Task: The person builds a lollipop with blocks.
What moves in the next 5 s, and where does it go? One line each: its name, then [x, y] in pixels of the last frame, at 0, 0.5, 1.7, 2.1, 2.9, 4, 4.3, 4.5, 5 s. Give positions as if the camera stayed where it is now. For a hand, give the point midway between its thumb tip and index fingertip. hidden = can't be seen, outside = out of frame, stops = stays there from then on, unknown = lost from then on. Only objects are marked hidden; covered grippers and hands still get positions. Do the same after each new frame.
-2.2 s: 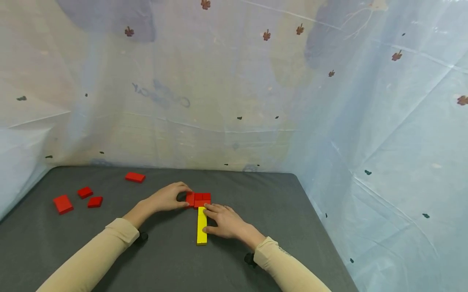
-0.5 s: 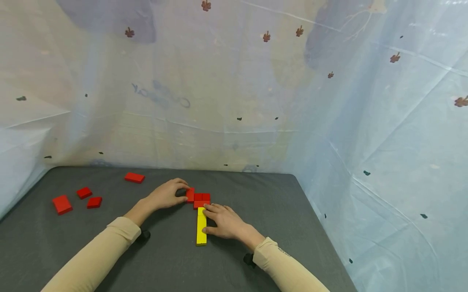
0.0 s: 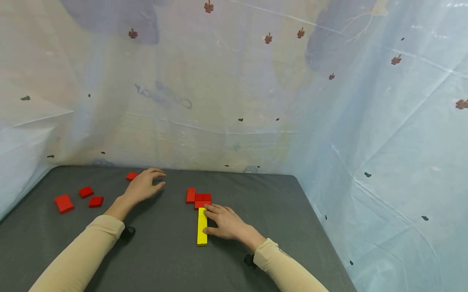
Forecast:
red rectangular block: [132, 176] [132, 176] [138, 177] [138, 177] [159, 174] [205, 182] [211, 186] [215, 188] [215, 193]
left hand: [161, 180] [141, 176] [137, 178] [136, 178] [158, 177] [202, 189] [208, 191] [212, 192] [213, 195]

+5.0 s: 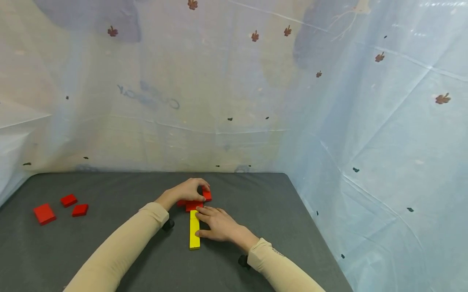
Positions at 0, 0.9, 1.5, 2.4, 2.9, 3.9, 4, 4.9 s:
small red square block: [80, 210] [80, 210] [80, 210] [80, 210] [80, 210] [80, 210] [79, 210] [104, 204]
left hand: [204, 197] [204, 195] [204, 195] [168, 192] [120, 202] [77, 213] [76, 214] [100, 207]

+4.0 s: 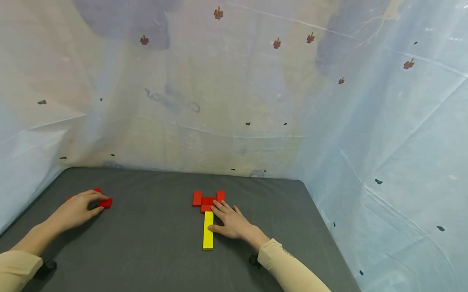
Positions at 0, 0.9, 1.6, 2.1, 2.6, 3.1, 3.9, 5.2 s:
small red square block: [105, 203] [127, 199] [167, 192] [190, 190] [203, 189] [206, 191] stops
left hand: [101, 206] [123, 201] [163, 195] [186, 192] [199, 191] [203, 192] [202, 195] [172, 183]

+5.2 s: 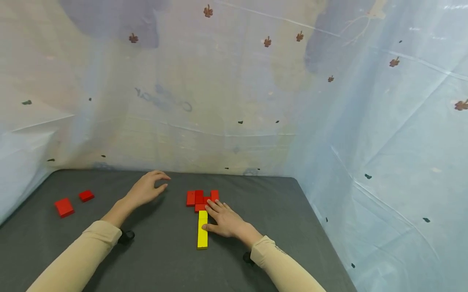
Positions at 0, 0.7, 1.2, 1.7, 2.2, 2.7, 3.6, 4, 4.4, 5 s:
small red square block: [86, 195] [86, 195] [86, 195] [87, 195] [87, 194] [90, 192] [130, 183] [149, 183] [166, 184] [188, 184]
left hand: [165, 183] [128, 183] [99, 188] [81, 194] [80, 195] [86, 193] [125, 185] [145, 185] [162, 186] [185, 186]

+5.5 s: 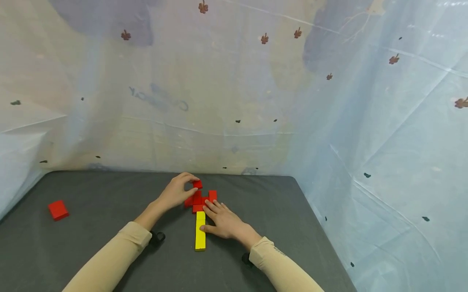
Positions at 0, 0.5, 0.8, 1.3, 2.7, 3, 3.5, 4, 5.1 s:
small red square block: [197, 184] [203, 186] [205, 188] [205, 192] stops
left hand: [195, 186] [201, 188] [202, 189] [202, 192] [193, 185] [181, 182] [152, 184] [115, 192] [52, 210]

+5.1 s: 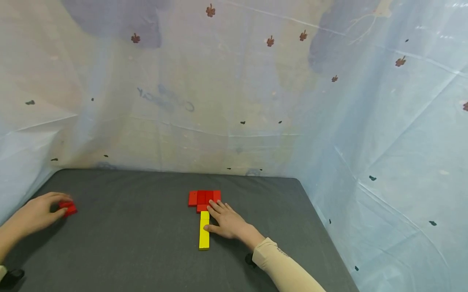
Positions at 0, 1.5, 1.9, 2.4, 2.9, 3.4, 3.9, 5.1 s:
red rectangular block: [68, 208] [73, 210] [76, 210] [95, 207] [124, 200] [151, 194] [173, 193] [202, 184]
left hand: [62, 207] [60, 214] [64, 214] [87, 210] [116, 204] [144, 198] [167, 195] [197, 186]

